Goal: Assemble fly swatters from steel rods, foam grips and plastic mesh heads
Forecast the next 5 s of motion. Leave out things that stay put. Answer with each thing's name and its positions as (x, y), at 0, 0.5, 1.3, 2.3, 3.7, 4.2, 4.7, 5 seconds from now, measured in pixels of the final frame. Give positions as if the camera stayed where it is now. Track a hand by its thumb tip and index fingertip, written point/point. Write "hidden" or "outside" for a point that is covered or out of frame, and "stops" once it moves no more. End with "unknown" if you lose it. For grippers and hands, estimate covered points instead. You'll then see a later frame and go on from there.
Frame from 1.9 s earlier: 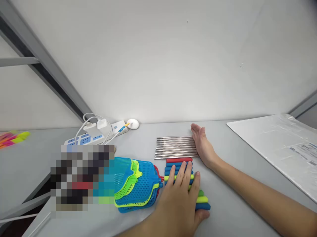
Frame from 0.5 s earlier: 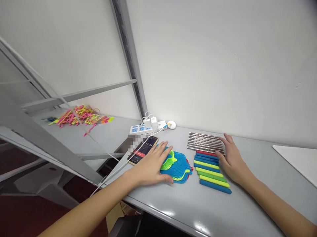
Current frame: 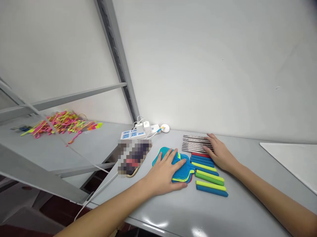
telescopic steel rod: hidden hidden (199, 139) (250, 149) (232, 166) (229, 178) (264, 144) (272, 144)
blue foam grip: (212, 191) (212, 191) (212, 191) (212, 191) (194, 182) (196, 185) (228, 155) (230, 154)
yellow-green foam grip: (211, 186) (211, 186) (211, 186) (211, 186) (211, 186) (211, 186) (225, 216) (216, 166)
left hand: (186, 188)/(187, 160) (188, 184)/(187, 157) (204, 186)/(200, 175) (204, 191)/(198, 186) (205, 182)/(202, 188) (201, 187)/(202, 171) (224, 222)/(214, 207) (214, 169)/(207, 165)
right hand: (204, 147)/(203, 138) (199, 139)/(195, 137) (206, 140)/(207, 142) (236, 151)/(225, 156) (216, 166)/(214, 172) (204, 190)/(200, 184) (240, 141)/(237, 151) (246, 140)/(242, 150)

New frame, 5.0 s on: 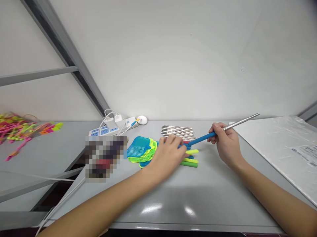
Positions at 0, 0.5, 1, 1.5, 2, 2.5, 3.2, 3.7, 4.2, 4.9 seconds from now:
telescopic steel rod: (234, 125) (227, 129) (201, 144) (184, 150) (182, 157) (187, 156) (153, 140) (153, 136) (156, 129) (185, 148)
blue foam grip: (201, 139) (199, 146) (179, 155) (165, 151) (168, 158) (180, 158) (144, 145) (142, 142) (154, 150) hidden
blue mesh swatter head: (139, 147) (139, 147) (139, 147) (139, 147) (139, 147) (139, 147) (138, 151) (138, 154) (180, 152) (209, 127)
yellow-green foam grip: (190, 152) (181, 149) stops
left hand: (188, 155)/(182, 153) (183, 148)/(183, 138) (180, 158)/(183, 153) (162, 143)/(168, 141) (165, 151)/(172, 151) (181, 159)/(175, 160) (147, 151)/(148, 150) (145, 146)/(145, 148) (164, 142)/(162, 141) (181, 154)/(186, 164)
right hand: (213, 124)/(211, 134) (209, 128)/(207, 140) (207, 134)/(200, 140) (194, 152)/(189, 151) (189, 160)/(185, 164) (195, 157)/(187, 153) (194, 153)/(191, 141) (193, 159)/(184, 153) (194, 148)/(173, 153) (210, 125)/(208, 120)

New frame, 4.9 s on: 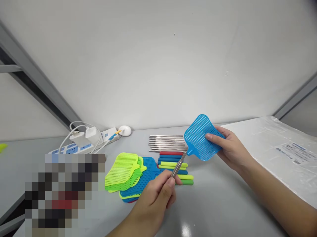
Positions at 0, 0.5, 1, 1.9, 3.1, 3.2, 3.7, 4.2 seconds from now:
telescopic steel rod: (178, 166) (183, 174) (182, 175) (171, 176) (193, 164) (193, 165) (186, 177) (184, 179)
blue foam grip: hidden hidden hidden hidden hidden hidden (137, 226) (121, 225)
blue mesh swatter head: (203, 138) (208, 139) (202, 143) (193, 149) (228, 120) (227, 120) (228, 135) (239, 142)
left hand: (174, 177)/(180, 187) (179, 182)/(185, 196) (180, 184)/(185, 201) (169, 183)/(164, 195) (181, 187)/(170, 210) (181, 189)/(170, 211) (170, 179)/(183, 215) (180, 191)/(186, 193)
right hand: (205, 135)/(201, 129) (209, 137)/(203, 133) (202, 139)/(195, 133) (192, 147)/(188, 148) (210, 134)/(213, 141) (212, 132)/(210, 136) (189, 168)/(191, 173) (188, 171)/(192, 177)

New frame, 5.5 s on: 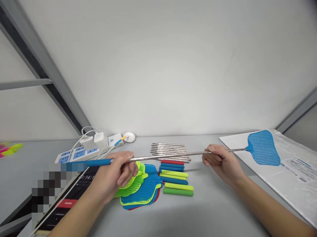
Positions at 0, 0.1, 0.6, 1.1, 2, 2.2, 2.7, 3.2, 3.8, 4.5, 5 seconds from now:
telescopic steel rod: (178, 155) (178, 149) (179, 158) (186, 170) (184, 149) (184, 148) (178, 163) (166, 154) (194, 170) (196, 157) (205, 179)
blue foam grip: (88, 164) (79, 157) (74, 171) (71, 176) (74, 167) (67, 164) (12, 188) (14, 174) (56, 194) (82, 179) (117, 190)
blue mesh swatter head: (263, 147) (270, 142) (262, 149) (265, 165) (267, 138) (270, 141) (270, 152) (258, 144) (271, 149) hidden hidden
left hand: (132, 152)/(119, 180) (124, 147)/(112, 175) (125, 151)/(125, 173) (145, 159)/(134, 183) (117, 147)/(114, 164) (112, 144)/(109, 160) (132, 154)/(126, 173) (116, 148)/(114, 165) (144, 165)/(153, 191) (120, 157)/(121, 179) (145, 169)/(148, 200)
right hand: (209, 145)/(223, 158) (214, 141)/(228, 155) (204, 145)/(212, 163) (194, 159)/(208, 179) (211, 138)/(221, 153) (211, 137)/(222, 152) (200, 151)/(208, 171) (209, 141)/(215, 157) (196, 162)/(200, 180) (207, 147)/(215, 164) (193, 177)/(198, 197)

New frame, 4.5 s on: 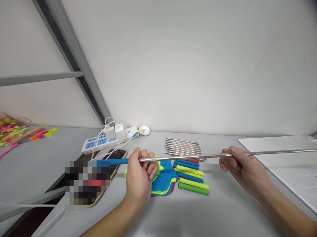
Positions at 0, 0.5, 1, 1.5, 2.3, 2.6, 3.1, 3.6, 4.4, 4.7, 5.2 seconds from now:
telescopic steel rod: (218, 155) (227, 179) (216, 158) (226, 162) (241, 190) (236, 179) (250, 181) (224, 165) (233, 183) (226, 183) (229, 184)
blue foam grip: (110, 163) (138, 176) (119, 158) (127, 165) (154, 181) (160, 167) (166, 174) (149, 160) (164, 176) (157, 169) (164, 177)
blue mesh swatter head: hidden hidden (308, 153) (308, 150) (307, 176) (304, 179) outside (308, 168) (315, 187) (310, 197) (306, 190)
left hand: (141, 147)/(142, 167) (164, 161)/(166, 190) (143, 145)/(142, 164) (151, 150)/(149, 170) (175, 167)/(175, 193) (156, 152)/(152, 172) (163, 157)/(161, 182) (148, 147)/(145, 166) (162, 158)/(165, 185) (153, 151)/(154, 175) (162, 158)/(163, 184)
right hand: (228, 146)/(237, 165) (212, 176)/(217, 195) (221, 156)/(226, 169) (217, 163)/(214, 161) (200, 192)/(200, 186) (207, 177)/(206, 177) (207, 182)/(212, 182) (214, 167)/(214, 165) (206, 188)/(208, 183) (208, 188)/(209, 179) (205, 189)/(210, 184)

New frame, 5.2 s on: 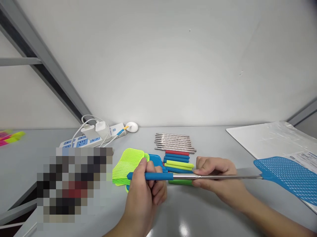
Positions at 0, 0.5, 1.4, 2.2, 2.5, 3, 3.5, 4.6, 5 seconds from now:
telescopic steel rod: (217, 177) (213, 177) (202, 173) (189, 157) (195, 168) (197, 161) (197, 164) (221, 153) hidden
blue foam grip: (151, 176) (151, 175) (146, 174) (147, 167) (168, 192) (169, 178) (174, 184) (232, 177) (237, 190)
blue mesh swatter head: (288, 176) (284, 182) (276, 179) (245, 148) (224, 147) (232, 140) (229, 139) (212, 136) (212, 135)
left hand: (148, 157)/(149, 185) (148, 156)/(149, 183) (143, 154)/(145, 181) (137, 150)/(136, 163) (160, 175)/(167, 187) (165, 174)/(172, 178) (165, 182)/(178, 185) (177, 183)/(180, 189) (177, 184)/(176, 186)
right hand: (193, 185)/(198, 179) (194, 183)/(197, 179) (197, 176)/(199, 175) (216, 145)/(203, 149) (203, 157)/(184, 158) (222, 140)/(208, 143) (216, 146)/(198, 144) (215, 148)/(226, 158) (197, 150)/(197, 136)

